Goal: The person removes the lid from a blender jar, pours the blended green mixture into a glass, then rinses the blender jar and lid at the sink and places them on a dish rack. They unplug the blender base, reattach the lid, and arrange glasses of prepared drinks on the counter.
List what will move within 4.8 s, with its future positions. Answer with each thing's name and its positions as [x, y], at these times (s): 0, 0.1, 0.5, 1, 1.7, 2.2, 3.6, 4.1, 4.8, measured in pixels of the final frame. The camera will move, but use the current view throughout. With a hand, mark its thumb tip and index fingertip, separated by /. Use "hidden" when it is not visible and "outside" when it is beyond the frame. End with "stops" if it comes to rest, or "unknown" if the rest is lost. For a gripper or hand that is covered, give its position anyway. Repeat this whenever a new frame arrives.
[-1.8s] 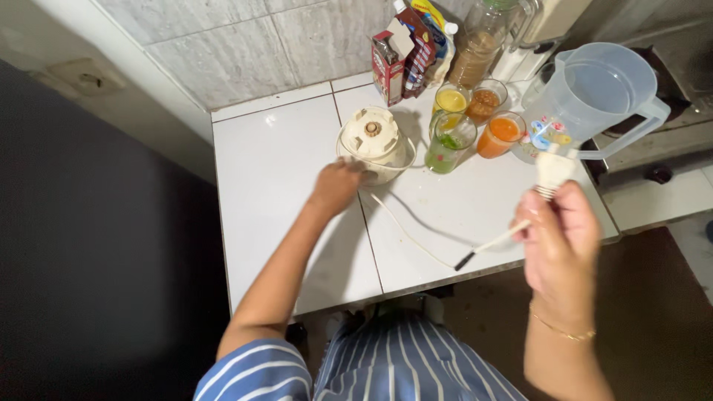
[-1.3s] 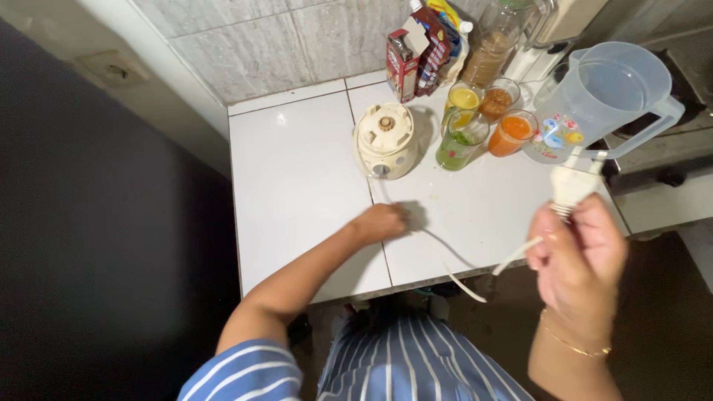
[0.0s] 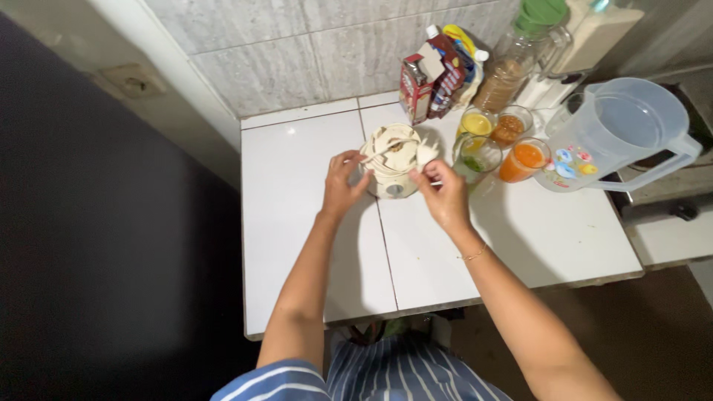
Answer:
cream blender base with power cord: [393, 162] [393, 166] [395, 189] [384, 193] [400, 189] [401, 199] [329, 223] stops
left hand: [367, 173]/[362, 160] [373, 180]/[364, 170] [394, 218]/[401, 202] [427, 191]/[423, 175] [309, 213]/[307, 204] [364, 195]/[364, 186] [455, 202]/[450, 162] [376, 235]/[352, 223] [348, 248]/[290, 245]
right hand: [413, 174]/[422, 178] [424, 165]/[433, 171] [474, 167]/[478, 166] [410, 139]/[419, 135] [352, 203]/[351, 197] [429, 226]/[444, 205] [471, 195]/[503, 163] [481, 198]/[503, 185] [363, 307]/[357, 296]

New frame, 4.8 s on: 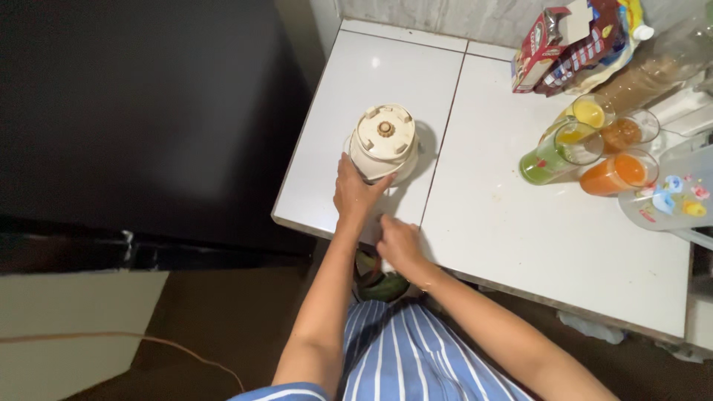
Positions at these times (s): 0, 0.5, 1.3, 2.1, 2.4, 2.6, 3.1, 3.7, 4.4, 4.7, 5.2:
cream blender base with power cord: [383, 145] [382, 142] [384, 148] [384, 141] [373, 138] [359, 132] stops
glass mug of green juice: [559, 154] [559, 154] [559, 154] [559, 154] [559, 154] [559, 154] [559, 154] [554, 154] [616, 143] [599, 128] [551, 105]
left hand: [394, 177]/[341, 152] [390, 176]/[346, 136] [358, 126]/[354, 127] [360, 170]/[337, 155] [345, 165]/[319, 150] [326, 155]/[303, 129] [492, 182]/[508, 144] [515, 172]/[536, 136] [566, 90]/[564, 94] [540, 76]/[563, 73] [491, 137]/[524, 67]
right hand: [381, 239]/[380, 227] [437, 178]/[437, 167] [396, 129]/[385, 123] [446, 147]/[440, 127] [413, 169]/[412, 149] [395, 166]/[394, 150] [526, 186]/[576, 181] [528, 166]/[571, 146] [619, 177]/[628, 90] [604, 166]/[621, 75] [545, 109]/[594, 62]

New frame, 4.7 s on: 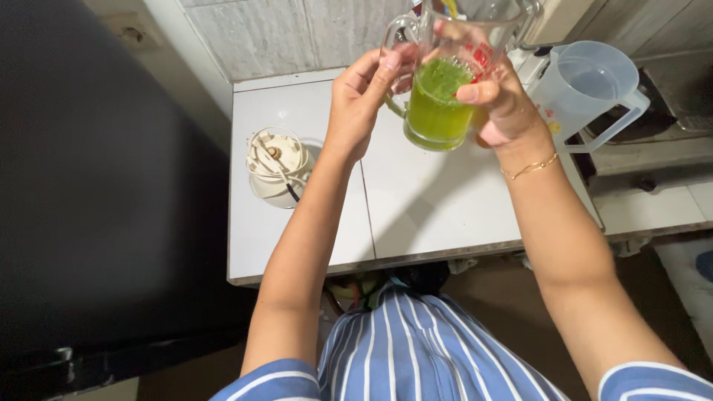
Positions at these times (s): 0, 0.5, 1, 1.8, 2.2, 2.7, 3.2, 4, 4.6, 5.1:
glass mug of green juice: [449, 78] [409, 75] [406, 69] [381, 90] [383, 92] [380, 124] [382, 135] [381, 140] stops
left hand: [394, 58]/[411, 52] [383, 116]/[378, 52] [424, 120]/[374, 27] [386, 143]/[391, 70] [361, 112]/[389, 71] [392, 154]/[377, 95] [391, 155]/[369, 116] [385, 161]/[366, 119] [382, 157]/[362, 118] [383, 161]/[355, 114]
right hand: [460, 98]/[440, 35] [406, 76]/[422, 34] [429, 71]/[436, 31] [451, 45]/[442, 79] [448, 22]/[455, 74] [419, 92]/[430, 108] [414, 114]/[411, 122] [409, 128]/[412, 136] [404, 126]/[407, 136] [405, 129]/[402, 130]

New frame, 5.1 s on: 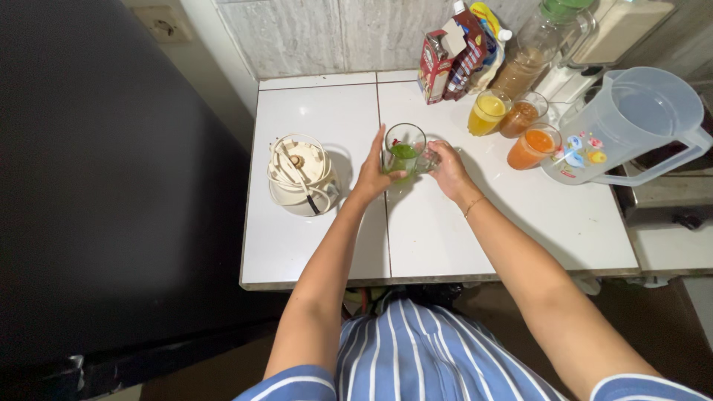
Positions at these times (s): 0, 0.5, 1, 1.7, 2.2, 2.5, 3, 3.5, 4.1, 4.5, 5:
glass of orange juice: [534, 147] [534, 147] [534, 147] [537, 145] [527, 137] [512, 131] [474, 105] [468, 116] [476, 149] [486, 150] [487, 147]
left hand: [407, 176]/[382, 126] [460, 165]/[446, 115] [513, 174]/[512, 130] [550, 159]/[528, 124] [535, 156]/[521, 115] [523, 142]/[514, 95] [477, 120]/[481, 54] [463, 154]/[473, 67] [468, 180]/[468, 98] [509, 190]/[463, 121] [492, 175]/[481, 111]
right hand: [433, 144]/[429, 145] [483, 153]/[486, 147] [526, 176]/[551, 168] [520, 178]/[543, 160] [514, 178]/[540, 144] [501, 172]/[523, 123] [457, 174]/[473, 112] [450, 177]/[466, 107] [446, 178]/[485, 135] [454, 177]/[499, 149] [468, 193]/[514, 130]

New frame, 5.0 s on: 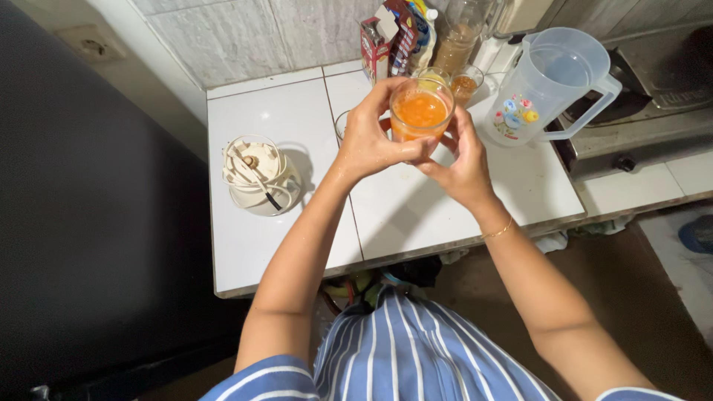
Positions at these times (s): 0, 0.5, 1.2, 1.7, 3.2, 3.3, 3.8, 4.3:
glass of orange juice: [421, 114] [422, 128] [413, 131] [408, 132] stops
glass of brown drink: [465, 86] [465, 86] [465, 86] [465, 86] [465, 86] [465, 86] [468, 88] [490, 78]
left hand: [429, 139]/[410, 82] [422, 156]/[416, 95] [415, 177]/[390, 144] [415, 176]/[391, 146] [472, 127]/[451, 102] [471, 126]/[453, 101] [469, 126]/[451, 100] [458, 131]/[448, 79]
right hand: [413, 160]/[444, 95] [410, 156]/[436, 107] [400, 149]/[423, 118] [399, 149]/[417, 120] [456, 113]/[485, 87] [456, 106]/[487, 83] [452, 100]/[482, 78] [474, 100]/[512, 54]

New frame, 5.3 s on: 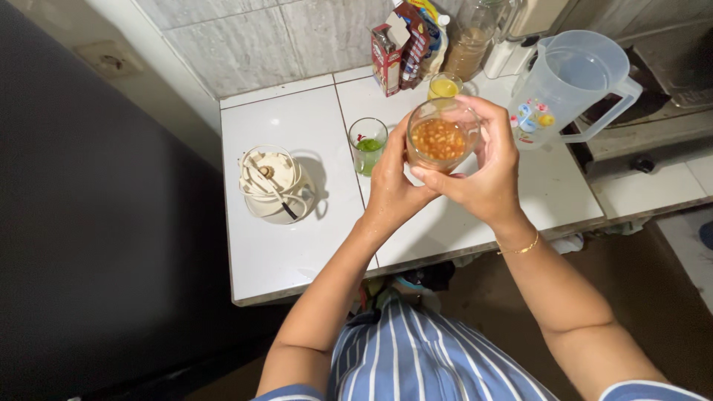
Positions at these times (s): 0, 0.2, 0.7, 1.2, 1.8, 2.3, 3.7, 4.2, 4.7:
glass of brown drink: [440, 138] [439, 147] [443, 169] [452, 172] [431, 167] [404, 176] stops
left hand: [459, 180]/[416, 111] [457, 187]/[411, 133] [437, 216]/[433, 157] [422, 210]/[447, 153] [405, 196]/[403, 164] [399, 202]/[385, 170] [440, 218]/[434, 196] [486, 139]/[454, 128] [480, 118]/[440, 108]
right hand: [417, 171]/[462, 100] [413, 179]/[463, 110] [459, 205]/[449, 131] [451, 208]/[440, 136] [415, 188]/[437, 147] [391, 191]/[410, 154] [439, 198]/[448, 175] [466, 142]/[474, 126] [434, 109]/[459, 80]

